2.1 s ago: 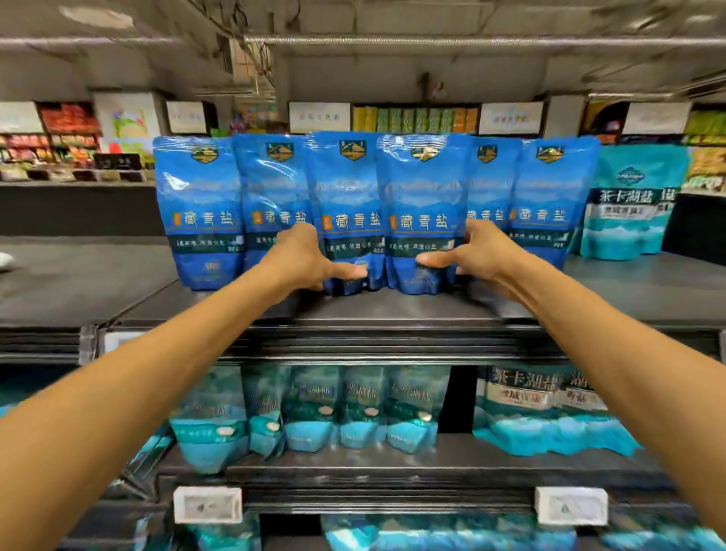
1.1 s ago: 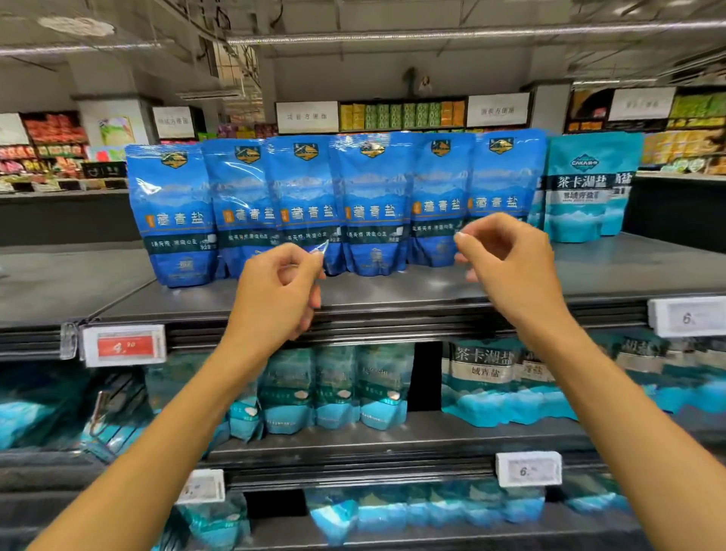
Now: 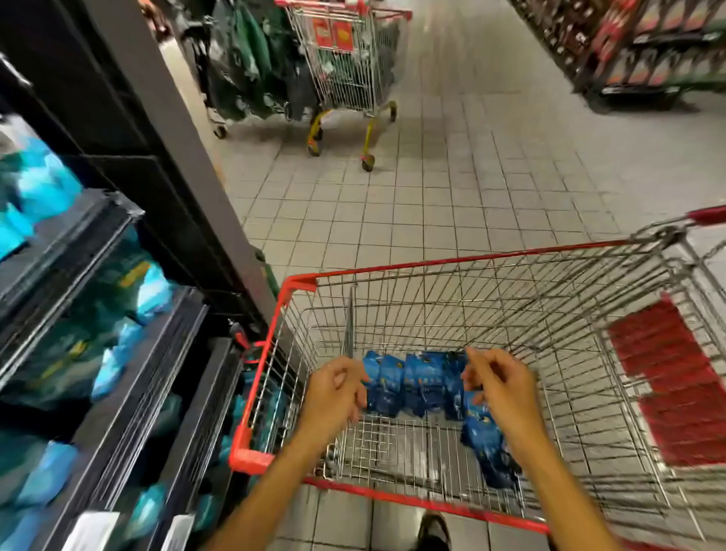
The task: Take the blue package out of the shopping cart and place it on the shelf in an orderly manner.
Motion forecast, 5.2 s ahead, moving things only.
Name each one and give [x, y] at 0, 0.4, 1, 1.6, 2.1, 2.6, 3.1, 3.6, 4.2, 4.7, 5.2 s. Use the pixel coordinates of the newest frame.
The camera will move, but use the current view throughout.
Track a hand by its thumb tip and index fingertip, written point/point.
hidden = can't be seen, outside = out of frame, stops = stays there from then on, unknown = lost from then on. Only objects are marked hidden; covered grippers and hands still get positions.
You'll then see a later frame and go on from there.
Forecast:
blue salt pouch: [481, 434] [481, 434] [481, 434] [475, 431] [442, 423] [383, 347] [227, 368] hidden hidden hidden hidden
blue salt pouch: hidden hidden [513, 420] [500, 426] [492, 415] [498, 337] [404, 331] outside hidden hidden hidden
left hand: [356, 369]/[362, 382] [432, 381]/[438, 397] [476, 456]/[468, 461] [487, 463]/[485, 462] [440, 413]/[438, 415] [401, 344]/[391, 340] [242, 355]/[220, 350] unknown
right hand: [469, 353]/[467, 373] [528, 391]/[528, 398] [498, 442]/[516, 445] [490, 450]/[506, 447] [491, 402]/[474, 417] [502, 347]/[485, 353] [395, 306]/[380, 323] outside unknown

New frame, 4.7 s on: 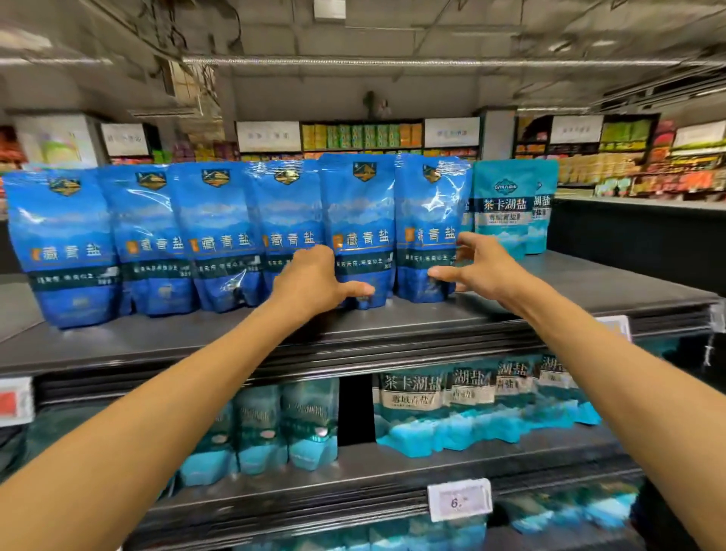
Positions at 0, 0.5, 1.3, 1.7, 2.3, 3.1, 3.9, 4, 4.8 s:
left hand: [376, 286]/[323, 278] [376, 280]/[330, 283] outside outside outside outside outside outside outside
right hand: [426, 273]/[435, 255] [417, 269]/[446, 254] outside unknown

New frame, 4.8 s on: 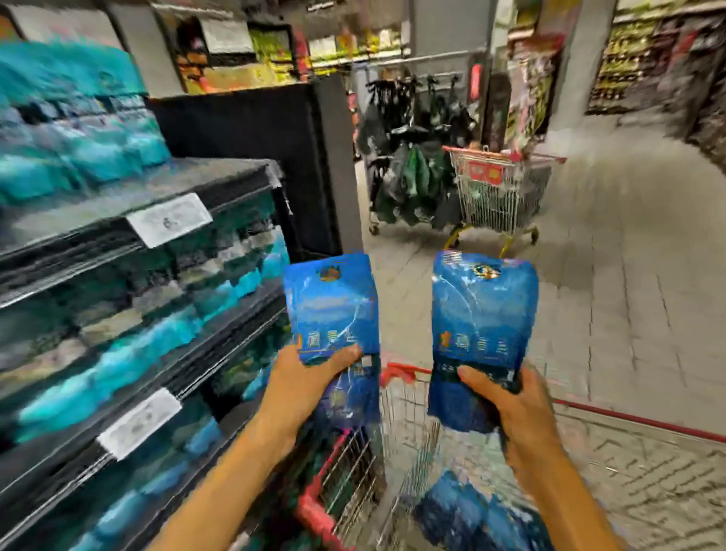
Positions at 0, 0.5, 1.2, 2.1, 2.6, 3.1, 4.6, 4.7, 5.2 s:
blue salt pouch: [334, 339] outside hidden hidden hidden hidden hidden hidden hidden
blue salt pouch: [481, 341] [166, 303] hidden hidden hidden hidden hidden hidden hidden
blue salt pouch: [496, 518] [496, 518] [496, 518] [496, 518] [496, 518] [496, 518] [496, 518] [496, 518] [499, 540]
left hand: [355, 356]/[351, 344] outside unknown
right hand: [461, 377]/[470, 347] [161, 355]/[171, 312] unknown

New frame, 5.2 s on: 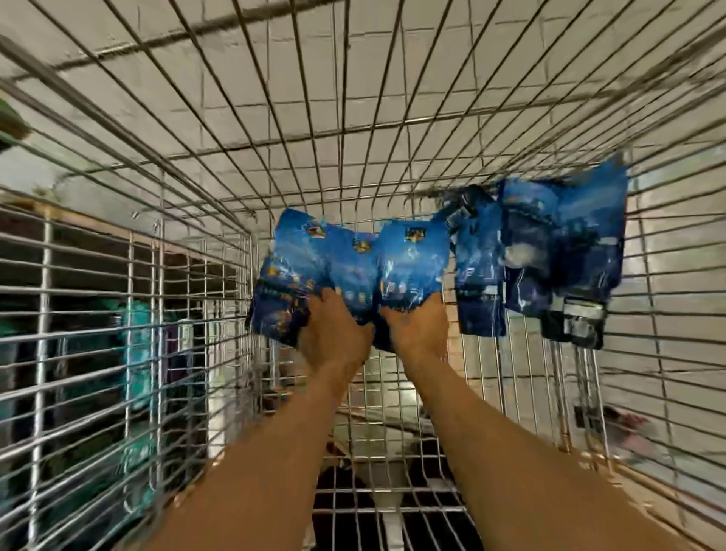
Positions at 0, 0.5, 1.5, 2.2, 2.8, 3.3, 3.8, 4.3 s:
blue salt pouch: [353, 284] [331, 312] hidden hidden hidden hidden hidden hidden
blue salt pouch: [411, 281] [481, 350] hidden hidden hidden hidden hidden hidden
left hand: [375, 319]/[334, 298] [360, 343]/[329, 320] unknown
right hand: [378, 308]/[412, 295] [442, 377]/[465, 345] unknown

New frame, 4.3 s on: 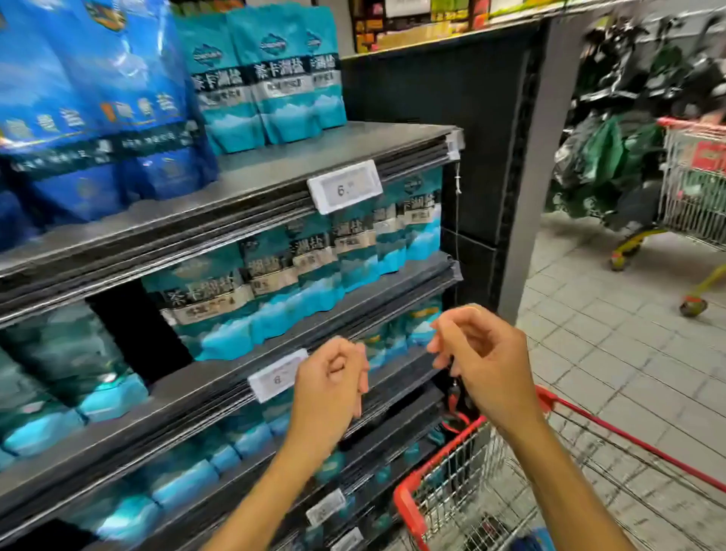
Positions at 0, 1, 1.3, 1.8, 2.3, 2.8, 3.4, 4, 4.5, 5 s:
blue salt pouch: outside outside outside outside outside [658, 550] [447, 391] outside [16, 114] [11, 112]
blue salt pouch: hidden outside outside outside outside outside [615, 420] [112, 178] [137, 95] [125, 93]
left hand: [357, 346]/[362, 376] outside outside outside outside [634, 547]/[624, 539] [436, 385]/[433, 375] outside [75, 158]/[42, 148] [108, 204]/[16, 201]
right hand: [438, 323]/[435, 334] outside outside outside outside outside [590, 464]/[587, 421] [177, 267]/[181, 241] [172, 165]/[172, 142] [162, 168]/[176, 132]

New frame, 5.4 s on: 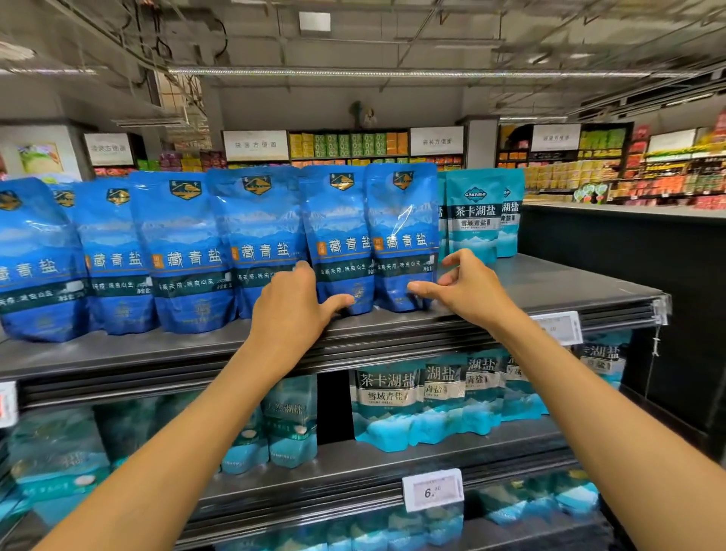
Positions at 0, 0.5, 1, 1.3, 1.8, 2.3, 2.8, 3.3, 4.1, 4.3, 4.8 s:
blue salt pouch: outside outside outside outside outside outside outside outside outside outside [246, 479]
blue salt pouch: hidden hidden hidden hidden hidden hidden hidden hidden hidden outside [450, 505]
left hand: [354, 291]/[308, 292] [497, 399]/[497, 412] outside outside outside outside outside outside outside outside [251, 509]/[260, 464]
right hand: [408, 283]/[440, 265] [600, 388]/[598, 386] outside unknown

